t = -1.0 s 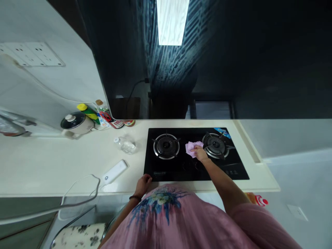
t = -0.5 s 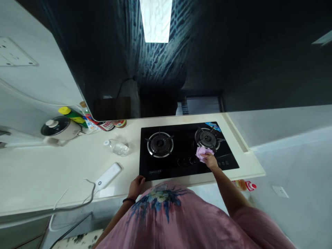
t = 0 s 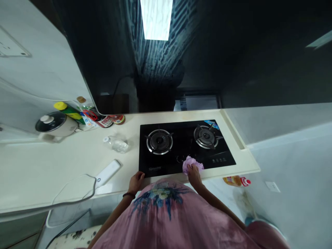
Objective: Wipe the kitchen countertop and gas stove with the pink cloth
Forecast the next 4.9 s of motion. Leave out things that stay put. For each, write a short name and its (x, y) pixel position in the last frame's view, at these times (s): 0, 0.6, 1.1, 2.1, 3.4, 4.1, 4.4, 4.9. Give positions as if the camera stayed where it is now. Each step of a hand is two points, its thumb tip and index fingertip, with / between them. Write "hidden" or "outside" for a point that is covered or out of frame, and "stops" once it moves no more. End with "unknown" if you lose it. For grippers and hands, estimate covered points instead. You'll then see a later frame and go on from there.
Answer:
pink cloth: (195, 157) (185, 167) (173, 157) (142, 142) (144, 129) (140, 142) (139, 144) (138, 172)
left hand: (143, 175)/(144, 176) (141, 169)/(143, 170) (143, 173)/(145, 171) (146, 150)/(148, 143) (145, 135)/(149, 130) (141, 149)/(143, 141) (140, 152)/(142, 144) (137, 182)/(141, 172)

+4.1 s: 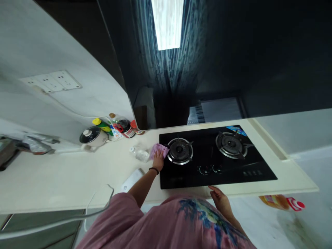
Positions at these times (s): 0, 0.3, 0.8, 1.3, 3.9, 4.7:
pink cloth: (159, 151) (159, 153) (159, 182) (191, 172) hidden (272, 182)
left hand: (161, 158)/(163, 150) (160, 161)/(161, 153) (160, 194)/(163, 182) (196, 185)/(199, 178) (171, 176)/(170, 169) (171, 175)/(170, 168)
right hand: (212, 193)/(208, 188) (207, 188)/(202, 183) unknown

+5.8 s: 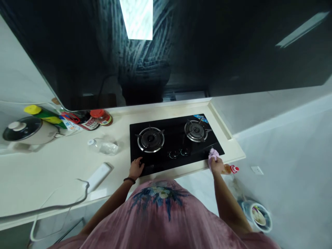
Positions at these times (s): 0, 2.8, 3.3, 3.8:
pink cloth: (213, 156) (210, 162) (203, 158) (196, 155)
clear plastic bottle: (105, 146) (193, 156) (149, 136) (112, 136)
left hand: (142, 164)/(142, 158) (194, 161)/(190, 155) (150, 142)/(142, 134) (118, 137)/(105, 138)

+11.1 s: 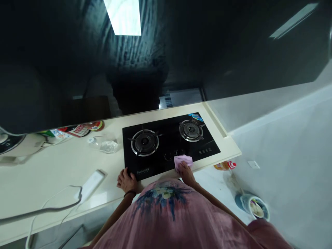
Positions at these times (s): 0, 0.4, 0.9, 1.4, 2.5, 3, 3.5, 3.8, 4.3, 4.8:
pink cloth: (183, 161) (179, 156) (180, 158) hidden (170, 160) (186, 164) (185, 156) (177, 159) (176, 163) (197, 151)
right hand: (182, 172)/(178, 165) (176, 160)/(172, 151) (176, 164)/(173, 154) unknown

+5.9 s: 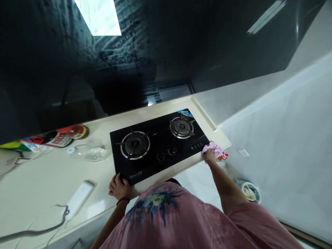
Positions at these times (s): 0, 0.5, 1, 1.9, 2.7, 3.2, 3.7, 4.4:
pink cloth: (213, 149) (184, 165) (188, 147) hidden hidden (172, 169) (172, 157) (170, 170)
right hand: (205, 154)/(207, 150) (184, 168)/(181, 168) (183, 153)/(183, 147) unknown

